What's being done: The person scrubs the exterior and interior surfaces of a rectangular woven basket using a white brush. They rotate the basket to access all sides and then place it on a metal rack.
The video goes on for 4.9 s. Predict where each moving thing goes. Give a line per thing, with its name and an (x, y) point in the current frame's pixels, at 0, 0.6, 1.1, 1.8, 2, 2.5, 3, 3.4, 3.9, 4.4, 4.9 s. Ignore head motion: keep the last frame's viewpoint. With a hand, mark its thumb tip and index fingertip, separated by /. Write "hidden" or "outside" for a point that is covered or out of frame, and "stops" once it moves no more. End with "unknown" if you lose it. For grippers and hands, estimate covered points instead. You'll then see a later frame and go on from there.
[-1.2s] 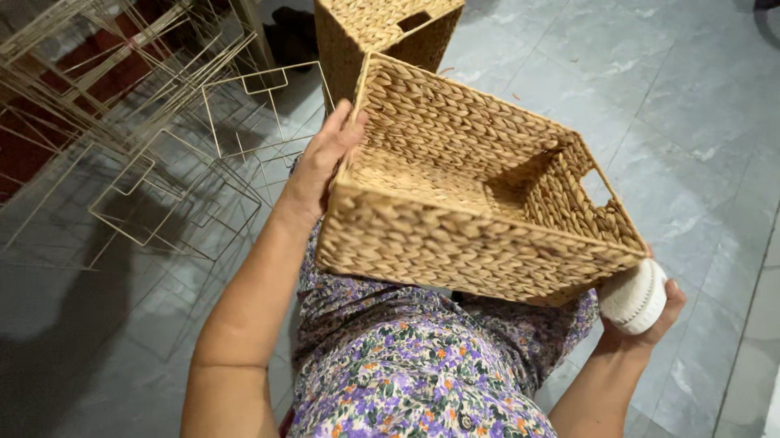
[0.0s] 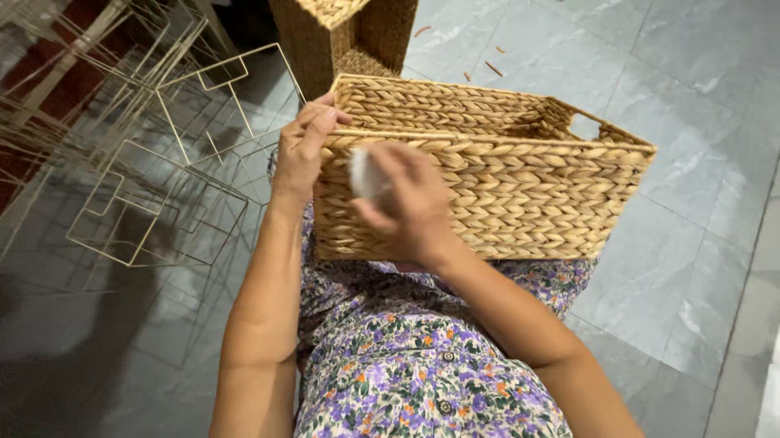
white scrub brush: (370, 178) (461, 171) (643, 179) (630, 195) (541, 188) (598, 220) (440, 206) (514, 180) (458, 153) (511, 185) (345, 169)
left hand: (326, 112)/(346, 120) (338, 104)/(347, 103) (335, 103)/(347, 102) (335, 90)/(346, 105) (337, 89)/(347, 107) (338, 92)/(349, 109) (333, 93)/(345, 110) (332, 98)/(352, 108) (323, 94)/(347, 108) (327, 92)/(348, 103) (315, 75)/(346, 97)
right hand: (366, 200)/(383, 146) (447, 190)/(487, 149) (635, 164)/(690, 147) (607, 181)/(661, 163) (523, 194)/(572, 168) (576, 210)/(625, 194) (431, 225)/(457, 175) (489, 184)/(536, 151) (437, 170)/(477, 120) (478, 204)/(543, 164) (355, 204)/(359, 146)

